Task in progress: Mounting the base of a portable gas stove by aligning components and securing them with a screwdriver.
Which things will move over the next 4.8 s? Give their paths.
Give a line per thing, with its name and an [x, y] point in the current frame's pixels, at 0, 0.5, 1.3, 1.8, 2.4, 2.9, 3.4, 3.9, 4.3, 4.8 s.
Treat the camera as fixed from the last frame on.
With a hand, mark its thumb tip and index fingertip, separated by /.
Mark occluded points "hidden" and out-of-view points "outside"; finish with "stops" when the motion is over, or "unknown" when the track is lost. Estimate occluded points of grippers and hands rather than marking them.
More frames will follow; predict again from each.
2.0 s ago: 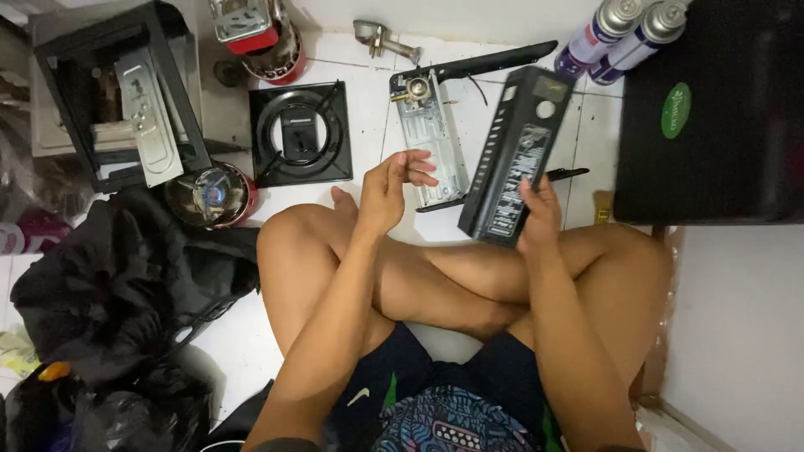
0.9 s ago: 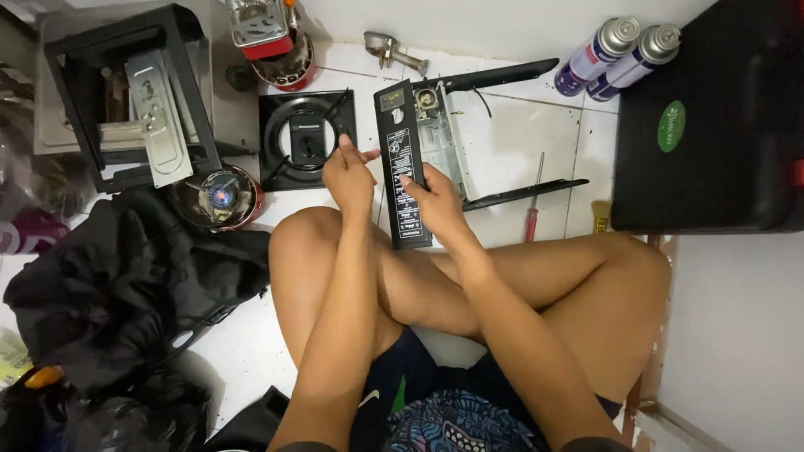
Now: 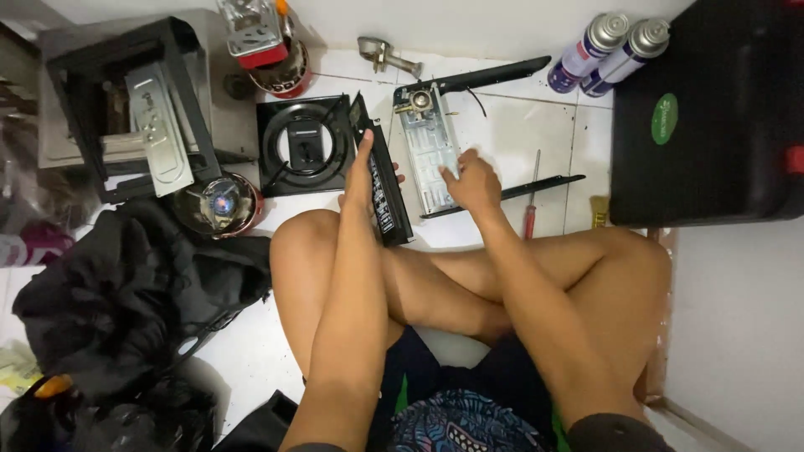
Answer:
black vented canister cover with warning label: [381, 173] [386, 173] [390, 168] [392, 167] stops
left hand: [370, 131]/[375, 150] [375, 135]/[376, 149] [370, 125]/[376, 136] [377, 128]/[382, 139] [378, 128]/[387, 143] [380, 125]/[386, 143] stops
right hand: [444, 169]/[461, 164] [459, 165]/[462, 167] [463, 170]/[465, 168] [460, 172]/[463, 171] [462, 169]/[465, 169] [460, 170]/[464, 169] [459, 173]/[463, 170] [461, 185]/[463, 179] stops

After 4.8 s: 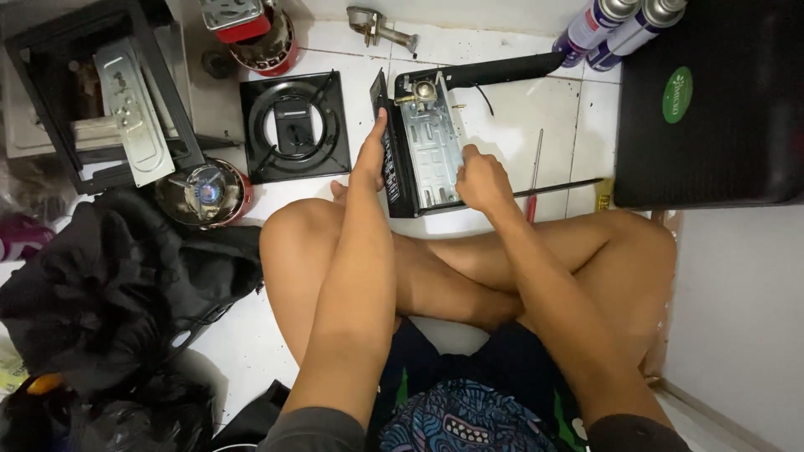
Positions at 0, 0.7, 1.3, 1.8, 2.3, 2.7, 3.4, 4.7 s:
black vented canister cover with warning label: [393, 148] [395, 147] [393, 148] [395, 152] [391, 158] [382, 163] [368, 170] [369, 163]
stove base frame with metal tray and black sides: [452, 132] [452, 132] [454, 131] [456, 130] [459, 131] [474, 130] [509, 124] [519, 109]
left hand: [381, 107]/[383, 124] [383, 105]/[384, 123] [379, 107]/[379, 124] [403, 127]/[381, 133] [390, 138]/[370, 137] [382, 142]/[358, 129] [349, 150]/[336, 131] [349, 146]/[343, 122]
right hand: [467, 166]/[468, 163] [469, 165]/[469, 163] [469, 160]/[471, 156] [471, 158]/[473, 150] [476, 160]/[478, 151] [488, 139]/[484, 128] [480, 101]/[490, 99] [436, 79]/[455, 83]

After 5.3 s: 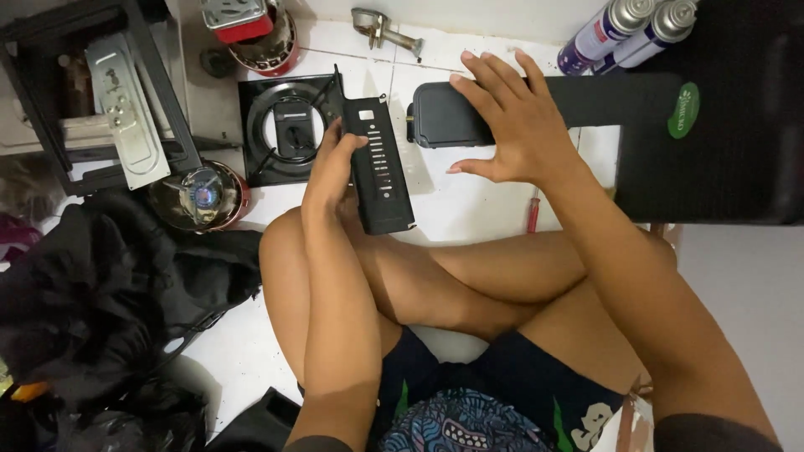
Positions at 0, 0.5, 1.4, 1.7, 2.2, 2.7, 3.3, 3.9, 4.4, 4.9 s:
black vented canister cover with warning label: [374, 159] [374, 158] [380, 148] [384, 142] [380, 139] [389, 128] [404, 116] stops
stove base frame with metal tray and black sides: [534, 107] [533, 99] [538, 98] [538, 97] [542, 96] [545, 100] [544, 102] [545, 98] stops
left hand: [356, 143]/[347, 119] [355, 142]/[345, 116] [361, 104]/[359, 91] [364, 88]/[383, 117] [370, 100]/[385, 124] [366, 79]/[376, 114] [415, 164]/[381, 82] [433, 150]/[397, 86] [437, 150]/[390, 83] [441, 149]/[387, 79]
right hand: [447, 171]/[454, 77] [468, 138]/[456, 73] [432, 162]/[427, 97] [418, 174]/[415, 102] [416, 155]/[424, 116] [430, 150]/[423, 90] [429, 151]/[421, 99] [442, 148]/[428, 91] stops

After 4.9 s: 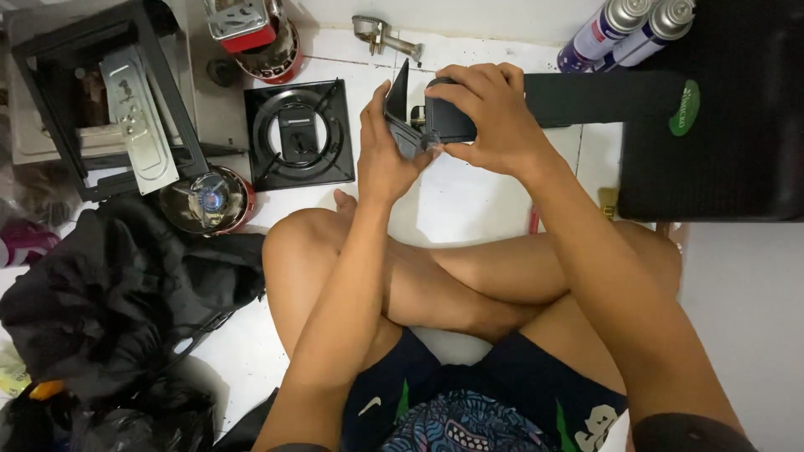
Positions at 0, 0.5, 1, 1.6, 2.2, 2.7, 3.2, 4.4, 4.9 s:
left hand: [440, 154]/[385, 85] [442, 152]/[397, 81] [422, 147]/[425, 123] [420, 139]/[427, 128] [422, 139]/[425, 128] [422, 138]/[427, 128] [423, 139]/[426, 130] [393, 148]/[348, 54] [460, 224]/[455, 129]
right hand: [442, 152]/[428, 98] [447, 150]/[430, 97] [445, 146]/[429, 97] [447, 149]/[430, 98] [444, 150]/[429, 97] [443, 150]/[428, 97] [442, 152]/[428, 97] [433, 151]/[417, 134] [427, 168]/[419, 132]

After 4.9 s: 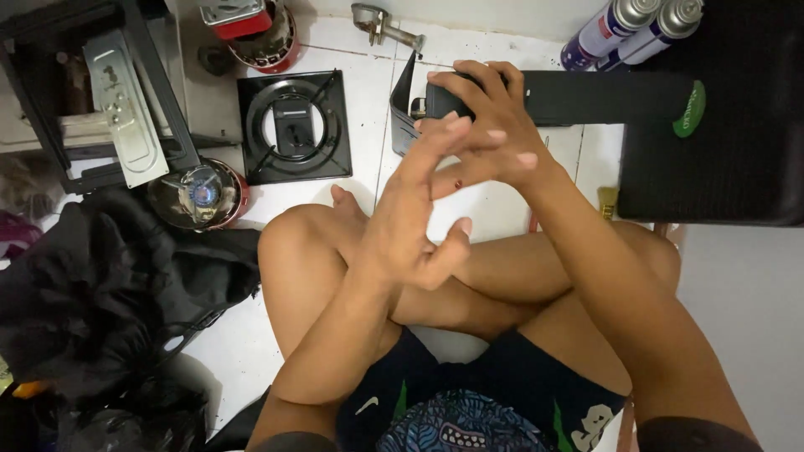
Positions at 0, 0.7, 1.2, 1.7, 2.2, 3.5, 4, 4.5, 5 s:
left hand: [466, 225]/[465, 129] [460, 199]/[470, 125] [454, 188]/[470, 131] [451, 166]/[470, 138] [443, 164]/[465, 150] [430, 158]/[452, 145] [415, 149]/[432, 148] [420, 149]/[439, 142] [415, 146]/[432, 120]
right hand: [430, 167]/[422, 130] [437, 147]/[433, 129] [442, 138]/[444, 133] [443, 137]/[434, 112] [443, 143]/[440, 131] [438, 144]/[434, 128] [443, 147]/[425, 128] [433, 149]/[424, 126] [439, 141]/[436, 126]

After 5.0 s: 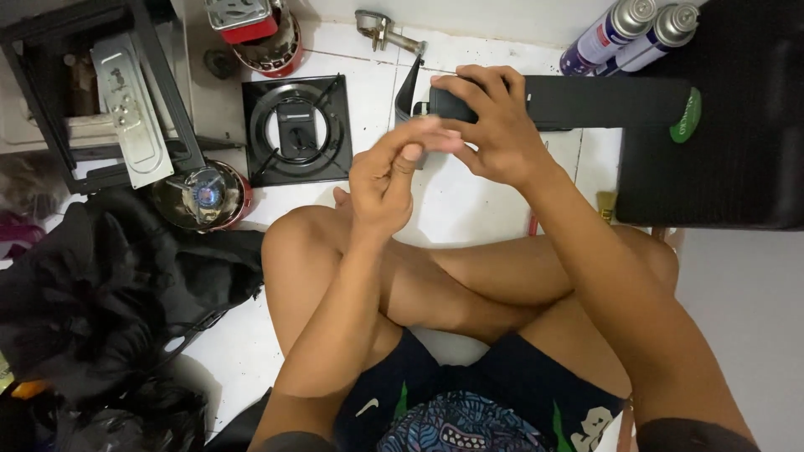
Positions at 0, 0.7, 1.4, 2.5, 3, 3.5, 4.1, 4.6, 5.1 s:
black vented canister cover with warning label: [404, 107] [412, 115] [406, 105] [406, 106] [410, 116] [409, 101] [412, 106] [416, 122] [416, 124]
left hand: [417, 145]/[433, 119] [441, 168]/[412, 86] [429, 152]/[452, 138] [411, 142]/[438, 145] [362, 132]/[383, 189] [310, 143]/[412, 85] [381, 121]/[406, 109] [411, 146]/[357, 68] [401, 131]/[405, 92]

